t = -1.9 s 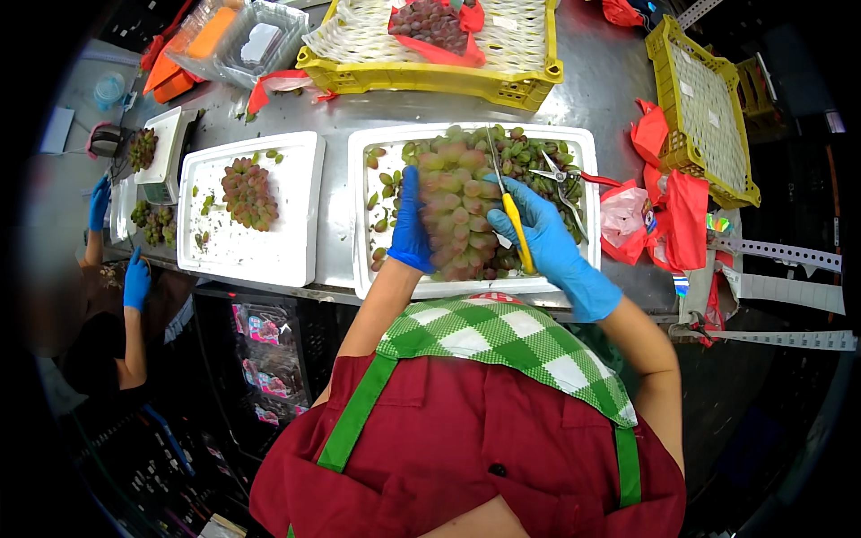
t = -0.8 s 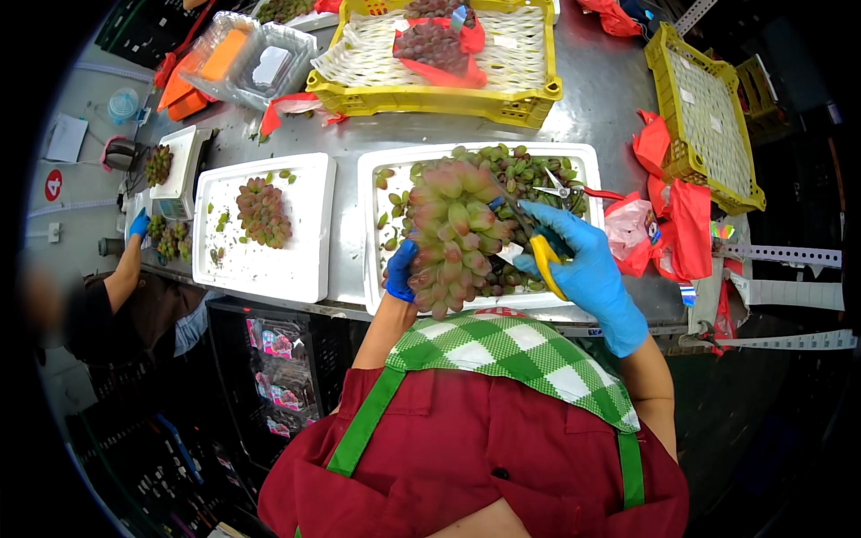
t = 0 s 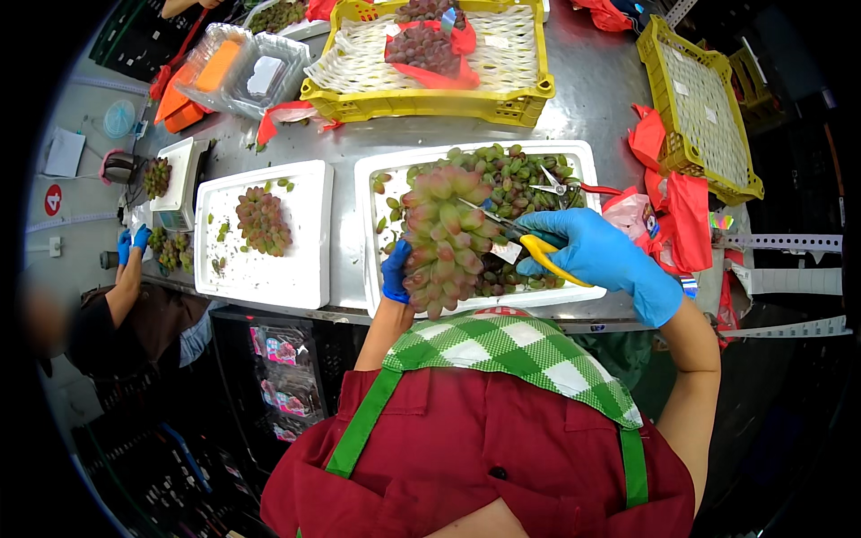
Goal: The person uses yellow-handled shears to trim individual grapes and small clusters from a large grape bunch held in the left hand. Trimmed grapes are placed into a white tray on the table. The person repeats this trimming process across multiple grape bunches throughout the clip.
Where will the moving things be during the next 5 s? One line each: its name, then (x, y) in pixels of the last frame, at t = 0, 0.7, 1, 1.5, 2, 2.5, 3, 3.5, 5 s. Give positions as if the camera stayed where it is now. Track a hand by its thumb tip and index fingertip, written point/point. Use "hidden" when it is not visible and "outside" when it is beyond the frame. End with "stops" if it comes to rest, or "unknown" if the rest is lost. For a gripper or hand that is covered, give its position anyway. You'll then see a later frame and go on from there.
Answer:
green-pink grape bunch: hidden hidden hidden (458, 221) (459, 225) (460, 224) (459, 228) (472, 215) (445, 249)
yellow-handled shears: (525, 238) (519, 239) (516, 239) (531, 228) (528, 236) (527, 240) (536, 239) (522, 202) (504, 248)
right hand: (525, 257)/(514, 227) (518, 259)/(506, 216) (515, 254)/(504, 222) (511, 250)/(515, 211) (514, 250)/(520, 195) (542, 248)/(546, 229) (550, 256)/(551, 237) (513, 192)/(496, 178) (529, 269)/(480, 248)

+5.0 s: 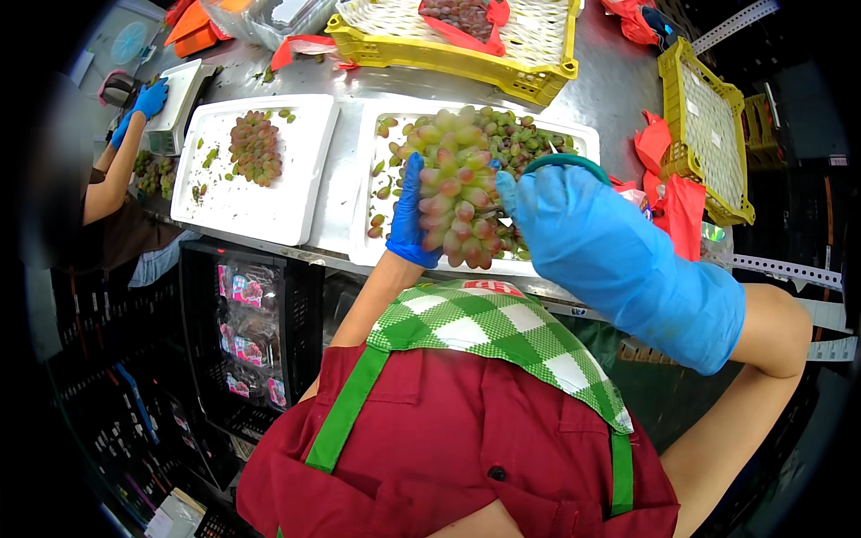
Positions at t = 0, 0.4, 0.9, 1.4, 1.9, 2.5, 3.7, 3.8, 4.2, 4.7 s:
green-pink grape bunch: (455, 188) (461, 185) (456, 181) (462, 173) (466, 179) (461, 181) (443, 161) (435, 163) (428, 183) (442, 193)
yellow-handled shears: (527, 186) (533, 184) (519, 215) (530, 207) (534, 202) (534, 205) (499, 174) (492, 172) (523, 220) (520, 226)
left hand: (402, 157)/(461, 144) (411, 161)/(461, 150) (410, 152)/(458, 140) (422, 153)/(473, 146) (430, 157)/(482, 155) (425, 159)/(476, 149) (383, 161)/(430, 142) (380, 156)/(423, 137) (403, 161)/(444, 150) (404, 201)/(448, 174)
right hand: (547, 212)/(504, 179) (544, 210)/(508, 175) (558, 220)/(539, 186) (567, 228)/(579, 217) (545, 208)/(565, 192) (566, 206)/(542, 188) (478, 184)/(482, 155) (471, 186)/(476, 150) (525, 241)/(508, 189) (536, 250)/(525, 199)

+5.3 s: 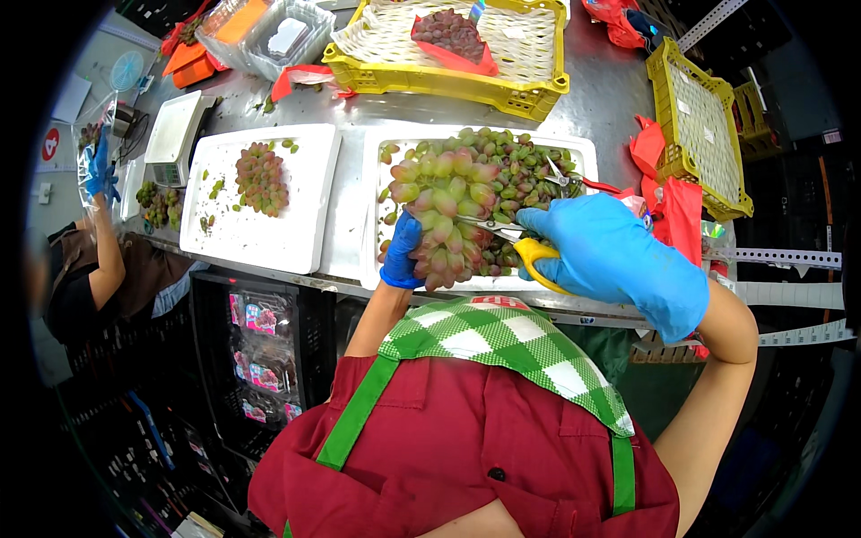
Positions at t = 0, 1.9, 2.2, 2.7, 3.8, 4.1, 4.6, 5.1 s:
green-pink grape bunch: (447, 215) (436, 201) (328, 200) (251, 238) (242, 213) stops
yellow-handled shears: (521, 239) (523, 198) (515, 215) (509, 226) (527, 240) stops
reddish-purple grape bunch: (449, 35) (449, 35) (449, 35) (449, 35) (449, 35) (448, 28) (457, 120) (477, 206)
red wrapping bag: (460, 61) (460, 61) (460, 61) (460, 61) (460, 61) (440, 51) (455, 119) (477, 199)
left hand: (407, 221)/(446, 196) (401, 189)/(433, 171) (288, 203)/(312, 169) (235, 246)/(243, 228) (408, 215)/(389, 183) (382, 210)/(363, 184) (395, 146)/(365, 118) (428, 169)/(431, 147)
right hand: (531, 259)/(532, 223) (548, 217)/(522, 170) (533, 223)/(513, 191) (522, 242)/(502, 209) (465, 100)/(471, 61) (448, 64)/(469, 27) (484, 112)/(460, 120) (503, 192)/(469, 191)

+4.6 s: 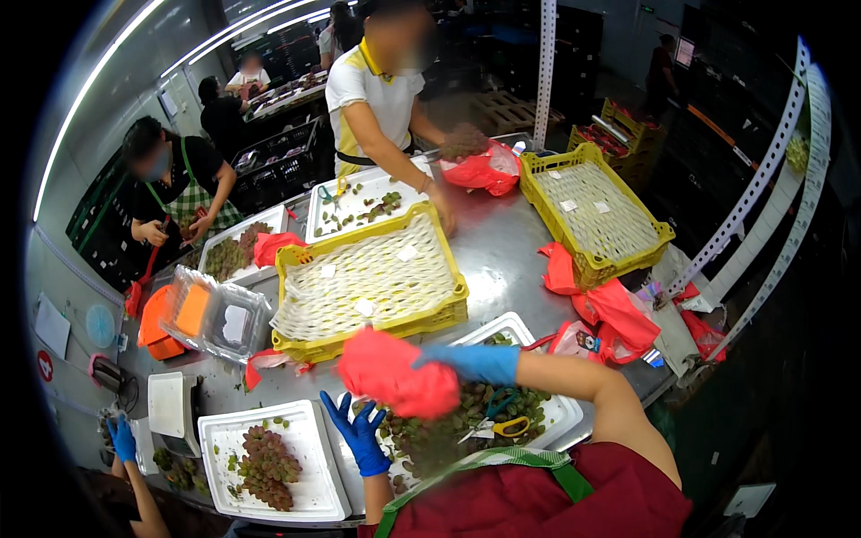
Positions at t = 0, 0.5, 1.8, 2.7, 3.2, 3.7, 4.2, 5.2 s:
reddish-purple grape bunch: (398, 377) (445, 432) (449, 418) (426, 440) (436, 442) stops
red wrapping bag: (397, 374) (440, 427) (602, 330) stops
left hand: (365, 410)/(332, 393) (396, 421)/(390, 406) (442, 438)/(425, 430) (388, 428)/(405, 396) (390, 434)/(418, 405) (389, 432)/(416, 406) (389, 439)/(420, 416) (400, 430)/(420, 412)
right hand: (414, 360)/(402, 367) (461, 409)/(437, 418) (462, 406)/(453, 377) (455, 434)/(445, 398) (445, 424)/(432, 410) (441, 451)/(415, 411) (450, 425)/(442, 415) (435, 431)/(426, 423)

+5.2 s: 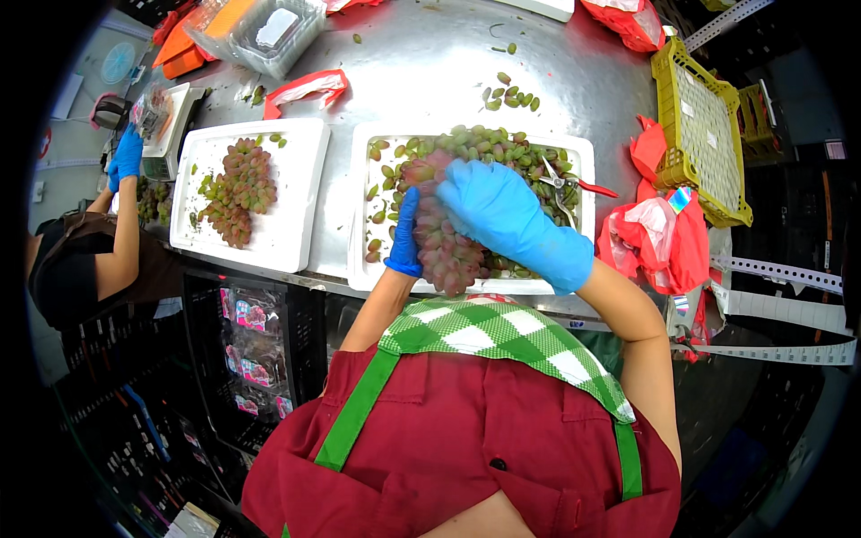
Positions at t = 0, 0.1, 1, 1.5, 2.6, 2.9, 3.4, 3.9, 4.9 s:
yellow-handled shears: (520, 245) (520, 245) (520, 245) (513, 236) (504, 226) (501, 222) (507, 224) (502, 225) (513, 217)
reddish-purple grape bunch: (444, 222) (443, 223) (433, 219) (419, 223) hidden hidden hidden (428, 222) (429, 224)
left hand: (410, 187)/(440, 178) (397, 188)/(442, 173) (411, 178)/(448, 168) (408, 197)/(433, 195) unknown
right hand: (454, 205)/(451, 189) (456, 202)/(455, 186) (510, 169)/(519, 142) (535, 248)/(520, 209) (523, 257)/(516, 211) (515, 253)/(506, 199) (525, 256)/(514, 202) (516, 254)/(505, 201) (527, 237)/(514, 197)

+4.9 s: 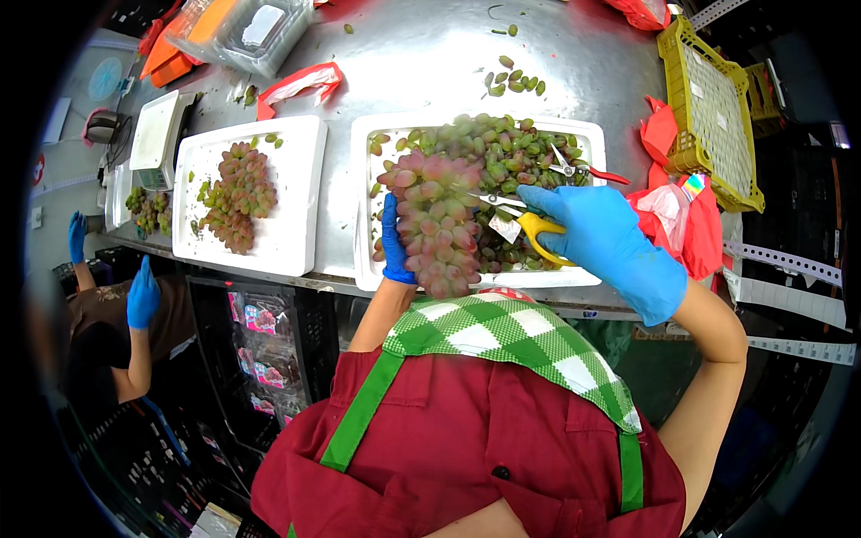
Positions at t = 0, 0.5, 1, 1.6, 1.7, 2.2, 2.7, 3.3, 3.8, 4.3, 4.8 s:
yellow-handled shears: (525, 215) (528, 216) (533, 209) (526, 197) (526, 199) (547, 202) (543, 204) (562, 197) (536, 232) (540, 222) (526, 227)
reddish-purple grape bunch: (436, 221) (446, 222) (444, 219) (446, 226) (446, 227) (443, 225) (448, 228) (449, 217) (457, 213) stops
left hand: (393, 188)/(435, 169) (403, 192)/(442, 180) (398, 185)/(442, 170) (404, 190)/(440, 178) (406, 190)/(442, 178) (409, 183)/(445, 171) (402, 192)/(440, 182) (405, 189)/(446, 175) (429, 192)/(454, 178) (433, 195)/(449, 185) (434, 200)/(443, 177)
right hand: (540, 234)/(524, 192) (549, 233)/(520, 183) (555, 226)/(529, 181) (557, 200)/(512, 168) (554, 200)/(510, 169) (578, 208)/(539, 169) (569, 205)/(539, 174) (555, 219)/(549, 180) (535, 244)/(532, 196) (542, 244)/(542, 198) (524, 255)/(530, 221)

